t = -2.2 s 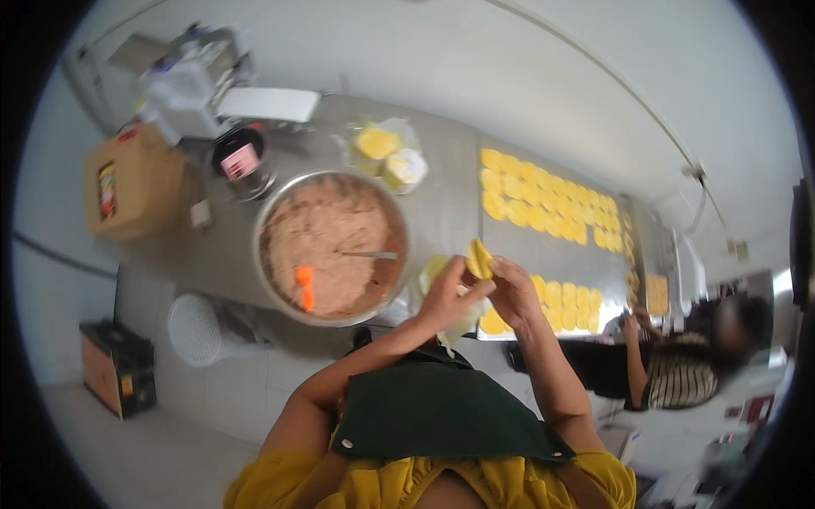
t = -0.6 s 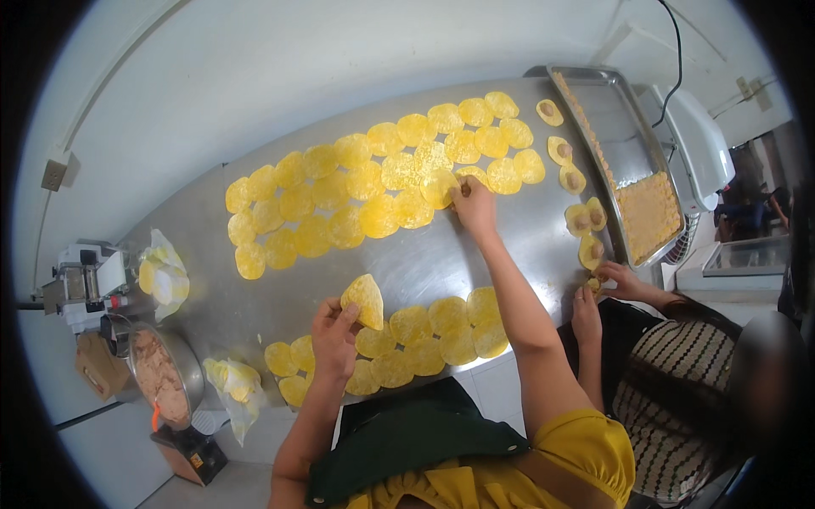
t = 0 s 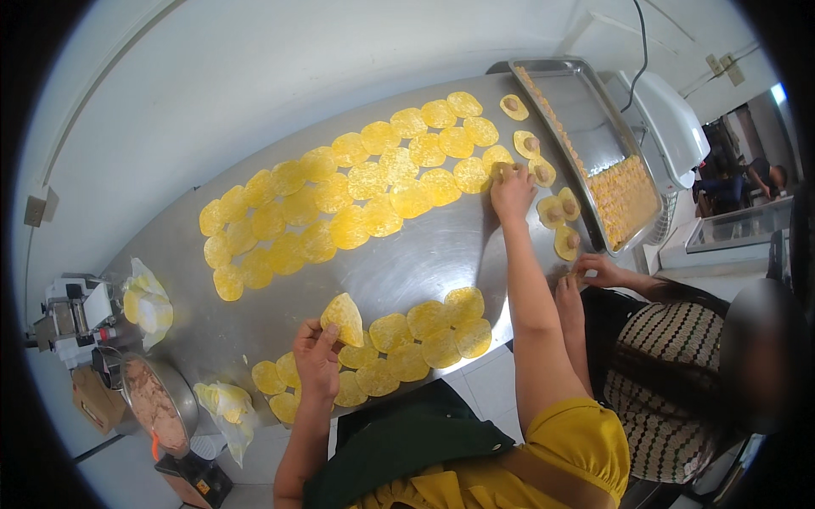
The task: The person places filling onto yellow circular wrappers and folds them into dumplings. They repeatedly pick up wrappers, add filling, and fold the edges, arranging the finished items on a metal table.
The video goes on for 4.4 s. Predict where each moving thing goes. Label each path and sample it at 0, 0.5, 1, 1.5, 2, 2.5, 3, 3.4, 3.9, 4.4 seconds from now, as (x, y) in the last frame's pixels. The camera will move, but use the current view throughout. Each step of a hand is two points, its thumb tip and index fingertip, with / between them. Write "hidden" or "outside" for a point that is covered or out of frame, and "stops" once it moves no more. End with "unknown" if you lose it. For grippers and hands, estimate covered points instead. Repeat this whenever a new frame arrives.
small stack of yellow wrappers: (343, 319) (353, 320) (322, 327) (212, 397) (185, 431) (204, 385) (210, 372) (224, 364) (254, 340) (251, 351)
round yellow wrapper: hidden hidden hidden (265, 337) (257, 302) (240, 316) stops
left hand: (331, 326)/(329, 322) (341, 327)/(339, 322) (322, 327)/(323, 322) (226, 390)/(228, 384) (199, 421)/(201, 417) (225, 375)/(229, 368) (216, 368)/(218, 361) (229, 359)/(232, 353) (265, 339)/(268, 332) (250, 344)/(252, 333)
right hand: (497, 177)/(501, 166) (459, 190)/(457, 179) (395, 248)/(389, 235) (269, 327)/(270, 321) (257, 295)/(259, 287) (226, 382)/(226, 368) (274, 294)/(275, 288) (274, 298)/(273, 283) (271, 330)/(269, 324) (308, 273)/(309, 266)

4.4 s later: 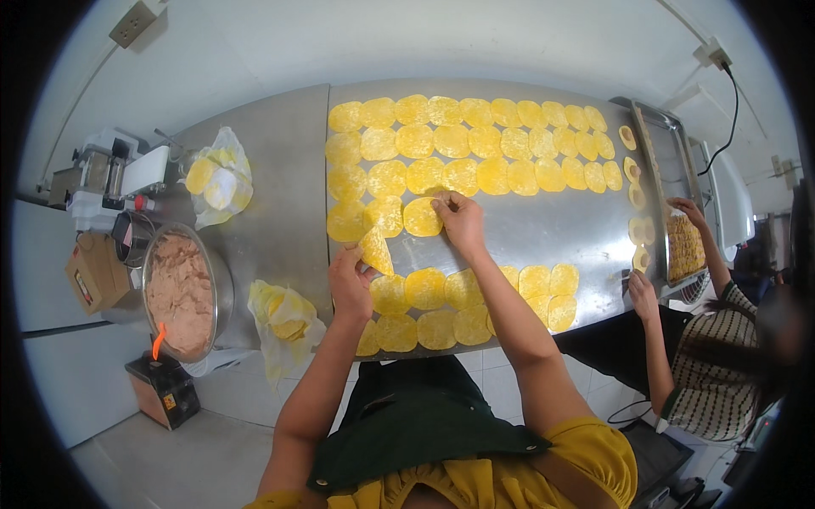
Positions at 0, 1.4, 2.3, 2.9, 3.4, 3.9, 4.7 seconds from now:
small stack of yellow wrappers: (376, 251) (438, 228) (461, 229) (496, 229) (533, 205) (527, 209) (527, 209)
left hand: (358, 250)/(364, 240) (436, 234)/(429, 226) (452, 231)/(445, 227) (480, 224)/(479, 216) (483, 252)/(485, 232) (372, 338)/(373, 322) (168, 312)/(163, 293)
right hand: (438, 203)/(439, 198) (452, 233)/(450, 226) (500, 209)/(498, 202) (512, 219)/(506, 215) (525, 211)/(528, 206) (456, 225)/(455, 211) (175, 293)/(184, 281)

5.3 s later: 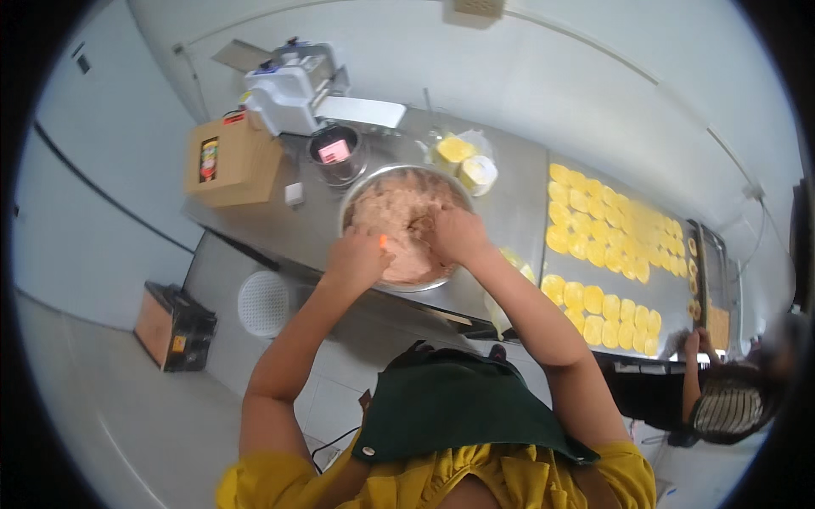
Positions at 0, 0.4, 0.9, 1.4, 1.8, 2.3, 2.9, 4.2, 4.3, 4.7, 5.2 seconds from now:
round yellow wrapper: hidden hidden hidden (615, 269) (647, 287) (642, 279) (649, 276) stops
round yellow wrapper: hidden hidden hidden hidden (643, 288) (628, 300) (631, 299) (664, 279) stops
left hand: (387, 256)/(375, 239) (457, 298)/(453, 290) (489, 297)/(487, 291) (606, 279)/(605, 273) (636, 284)/(638, 287) (629, 290)/(625, 279) (632, 288)/(629, 278) (637, 294)/(640, 284) (636, 294)/(640, 283) (628, 315)/(630, 306) (415, 356)/(414, 350)
right hand: (428, 226)/(442, 217) (528, 276)/(524, 270) (505, 299)/(507, 297) (616, 276)/(612, 280) (647, 289)/(647, 291) (649, 278)/(648, 277) (655, 274)/(656, 271) (662, 290)/(663, 282) (661, 291)/(662, 283) (653, 261)/(655, 253) (503, 309)/(497, 295)

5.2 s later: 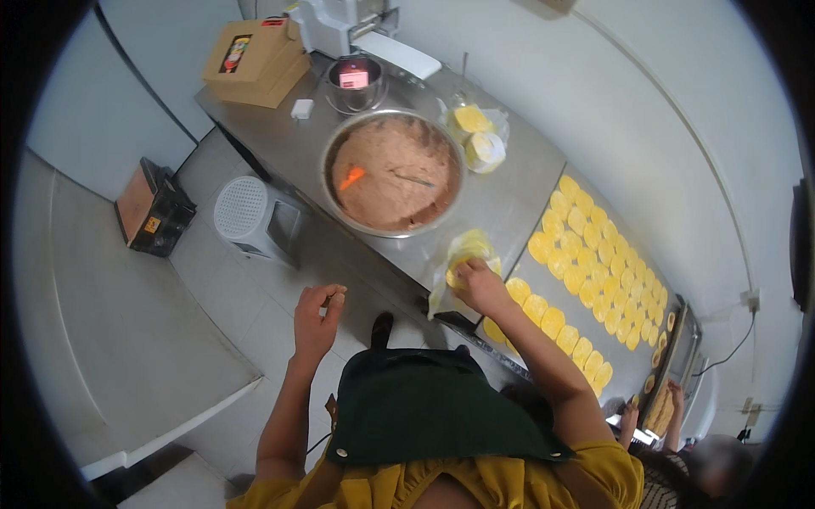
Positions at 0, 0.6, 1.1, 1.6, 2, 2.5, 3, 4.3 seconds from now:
small stack of yellow wrappers: (458, 271) (476, 260) (494, 287) (489, 276) (547, 294) (570, 320) (573, 321) (479, 262)
round yellow wrapper: hidden hidden hidden hidden (573, 322) (631, 345) (637, 347) (637, 347)
left hand: (347, 298)/(348, 292) (475, 287)/(475, 275) (498, 304)/(492, 289) (495, 280)/(496, 268) (542, 294)/(542, 288) (568, 314)/(568, 307) (568, 314)/(566, 311) (467, 281)/(471, 269)
right hand: (457, 291)/(457, 274) (484, 269)/(486, 268) (501, 295)/(499, 293) (510, 278)/(505, 277) (590, 328)/(592, 327) (639, 347)/(639, 345) (619, 336)/(625, 329) (484, 279)/(484, 277)

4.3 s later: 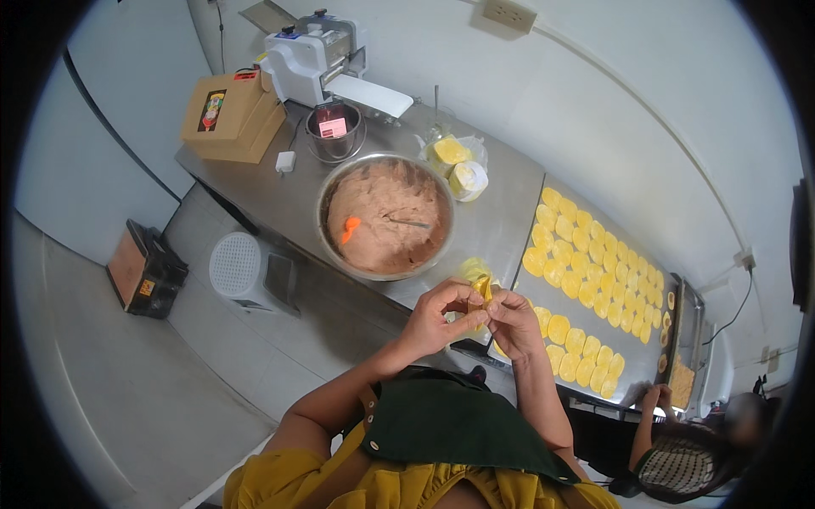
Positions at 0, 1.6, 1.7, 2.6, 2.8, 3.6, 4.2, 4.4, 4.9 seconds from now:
small stack of yellow wrappers: (484, 291) (563, 328) (567, 324) (556, 326) (555, 329) (475, 309) (476, 304) (469, 297) (469, 297)
round yellow wrapper: hidden (643, 340) (646, 339) hidden hidden (658, 333) hidden hidden hidden
left hand: (476, 311)/(478, 300) (577, 324)/(577, 318) (580, 321)/(579, 315) (568, 323)/(568, 318) (568, 326)/(568, 320) (473, 302)/(480, 300) (449, 299)/(443, 283) (440, 318)/(441, 306) (591, 445)/(591, 430)
right hand: (491, 307)/(490, 304) (648, 339)/(649, 339) (651, 337)/(654, 335) (653, 296)/(655, 287) (656, 294)/(659, 285) (540, 283)/(539, 283) (487, 285)/(499, 265) (458, 186)/(464, 166) (413, 177)/(414, 171)

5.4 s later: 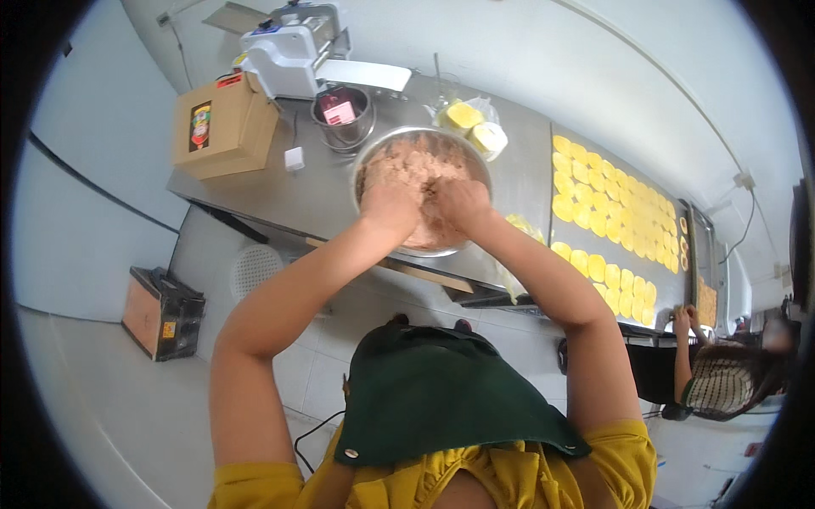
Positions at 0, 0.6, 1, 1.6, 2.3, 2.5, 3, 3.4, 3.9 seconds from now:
orange plastic scoop: (396, 218) (394, 221) (422, 234) (445, 236) (448, 226) (417, 207) (420, 197) (412, 202) (429, 207)
metal spoon: (433, 188) (471, 184) (493, 191) (501, 178) (495, 175) (475, 205) (453, 216) (438, 205) (465, 220)
left hand: (414, 216)/(404, 214) (380, 251)/(378, 243) (416, 256)/(415, 248) (437, 245)/(426, 249) (436, 223)/(428, 229) (405, 206)/(402, 219) (411, 209)/(402, 212) (400, 207)/(408, 216) (408, 210)/(411, 223)
right hand: (448, 198)/(450, 197) (492, 210)/(492, 210) (488, 198)/(492, 199) (483, 202)/(492, 191) (486, 200)/(494, 188) (492, 225)/(487, 207) (475, 224)/(469, 219) (462, 235)/(462, 229) (481, 237)/(472, 237)

